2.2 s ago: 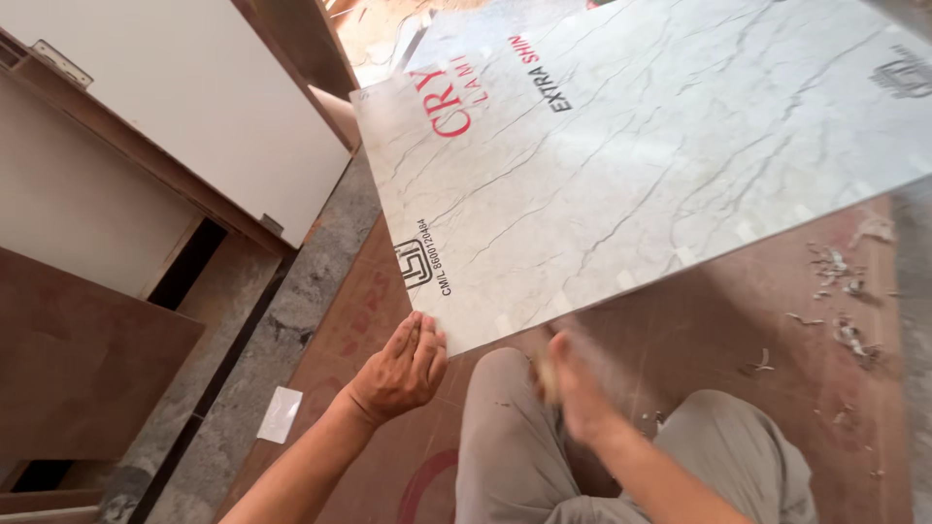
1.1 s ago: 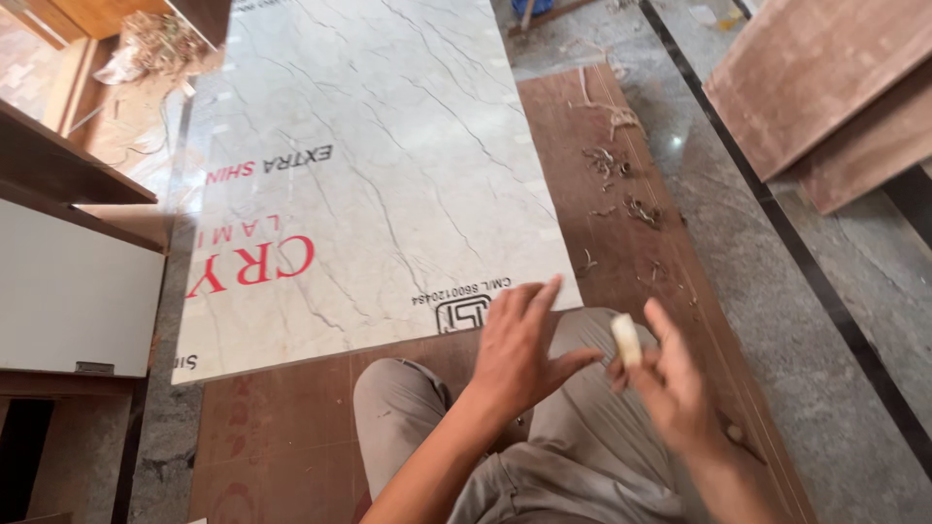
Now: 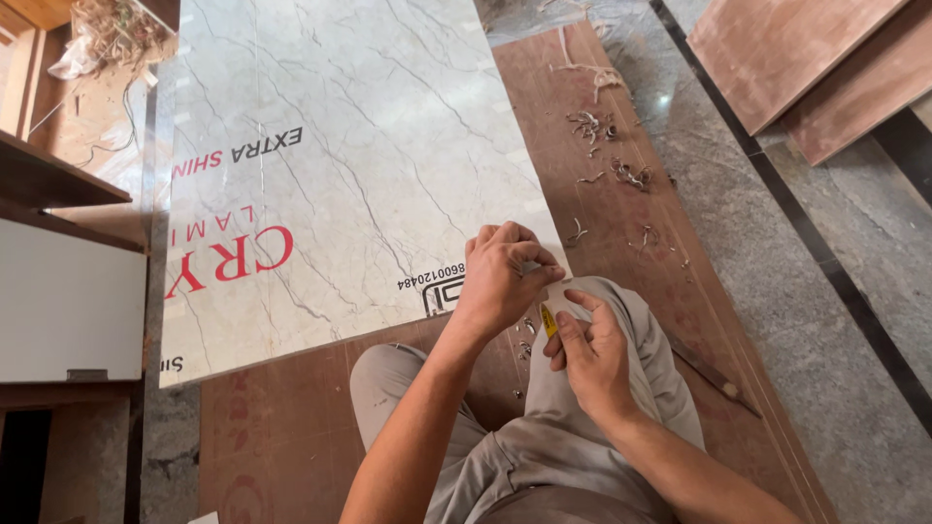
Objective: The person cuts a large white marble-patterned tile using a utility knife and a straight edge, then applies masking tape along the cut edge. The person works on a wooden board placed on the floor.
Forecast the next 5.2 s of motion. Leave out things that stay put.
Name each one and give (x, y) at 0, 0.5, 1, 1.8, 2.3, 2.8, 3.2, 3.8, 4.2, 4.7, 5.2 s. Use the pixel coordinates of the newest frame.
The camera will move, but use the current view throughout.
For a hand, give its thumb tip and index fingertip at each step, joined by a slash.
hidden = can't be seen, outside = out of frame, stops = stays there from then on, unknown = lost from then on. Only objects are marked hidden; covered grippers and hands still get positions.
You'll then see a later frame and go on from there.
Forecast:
white marble-patterned panel: (357, 146) (360, 151) (359, 144) (352, 132) (352, 132) (355, 131) (356, 127) (337, 132) (344, 113) (344, 113) (346, 123)
narrow masking tape roll: (553, 323) (544, 322) (552, 330) (563, 341) (519, 336) (510, 301) (523, 307) (541, 316) (552, 322) (496, 300) (485, 292)
left hand: (558, 274)/(551, 267) (551, 278)/(537, 251) (537, 286)/(538, 245) (567, 285)/(558, 238) (525, 305)/(515, 304) (518, 262)/(503, 249) (521, 265)/(491, 222) (519, 241)/(505, 214) (541, 298)/(514, 248) (490, 265)/(484, 263) (474, 241)/(442, 213)
right hand: (558, 315)/(561, 296) (552, 320)/(554, 304) (543, 289)/(533, 278) (568, 343)/(572, 298) (524, 330)/(526, 310) (518, 297)/(520, 289) (511, 277)/(505, 284) (488, 296)/(480, 290) (555, 336)/(553, 287) (503, 297)/(503, 286) (490, 285)/(492, 275)

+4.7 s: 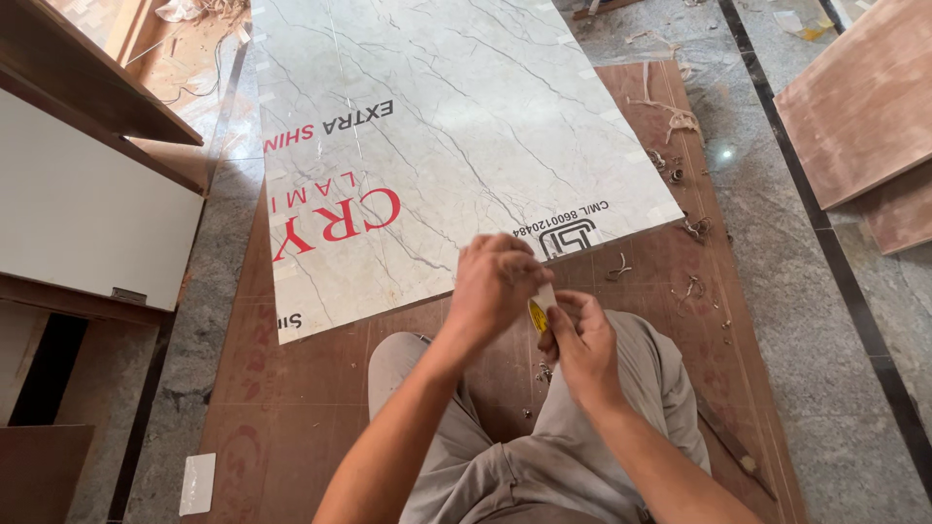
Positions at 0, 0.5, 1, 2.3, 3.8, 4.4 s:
narrow masking tape roll: (542, 313) (531, 303) hidden (479, 337) (521, 342) (443, 338)
left hand: (547, 277)/(541, 273) (536, 251)/(511, 216) (529, 269)/(528, 233) (476, 286)/(469, 283) (512, 337)/(487, 297) (436, 296)/(431, 290)
right hand: (550, 311)/(551, 301) (538, 297)/(541, 288) (526, 275)/(519, 261) (485, 324)/(485, 316) (526, 365)/(524, 313) (449, 331)/(452, 319)

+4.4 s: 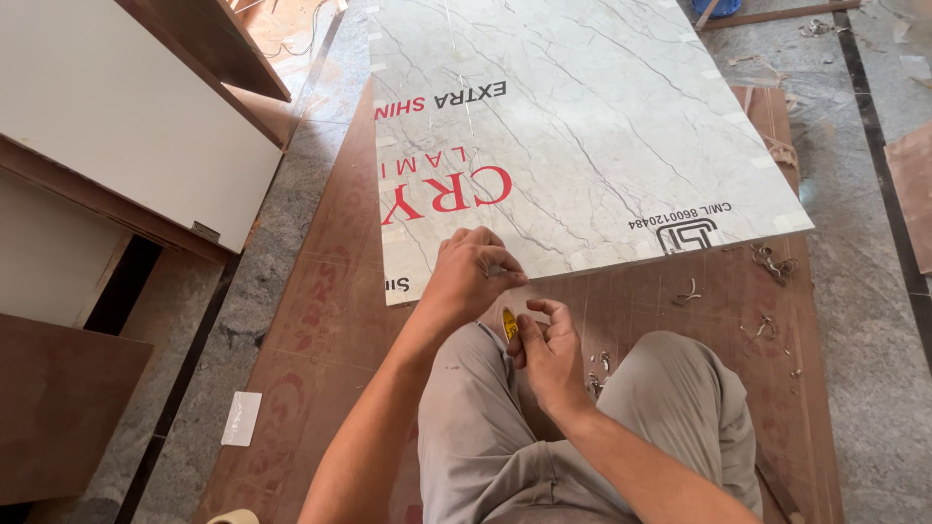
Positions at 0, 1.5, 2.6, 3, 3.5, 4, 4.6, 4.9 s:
narrow masking tape roll: (514, 325) (506, 375) (539, 354) (471, 351) (497, 332) (503, 326) (490, 322) hidden
left hand: (523, 282)/(518, 275) (532, 271)/(525, 238) (549, 382)/(529, 347) (468, 321)/(461, 314) (498, 290)/(488, 290) (505, 284)/(495, 284) (501, 275)/(477, 249) (500, 304)/(488, 265)
right hand: (523, 319)/(525, 308) (490, 339)/(481, 323) (553, 389)/(558, 328) (480, 351)/(478, 337) (505, 327)/(508, 316) (510, 322)/(512, 313) (498, 303)/(493, 304) (497, 293)/(486, 287)

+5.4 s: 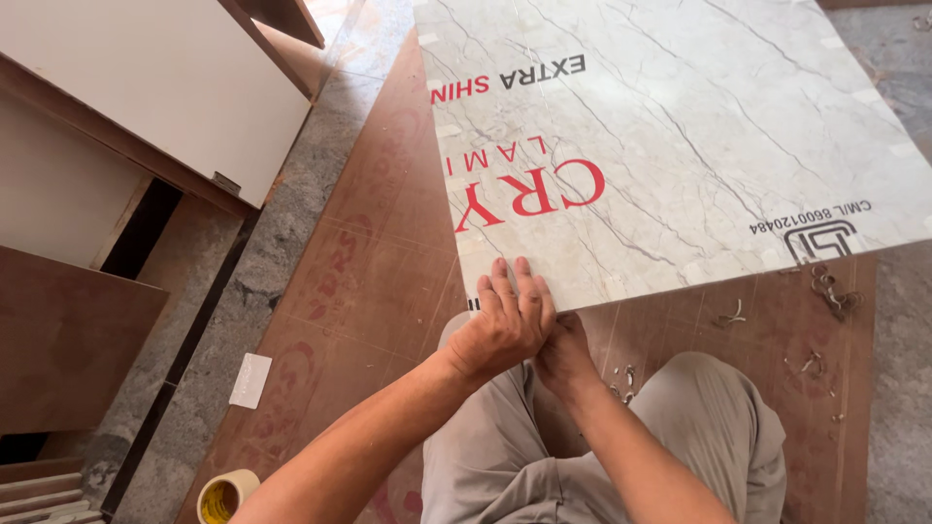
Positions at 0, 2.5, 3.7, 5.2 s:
white marble-patterned panel: (648, 80) outside (616, 151) (570, 76)
right hand: (534, 294)/(517, 286) (664, 36)/outside (790, 174)/(858, 142) (774, 197)/(835, 200)

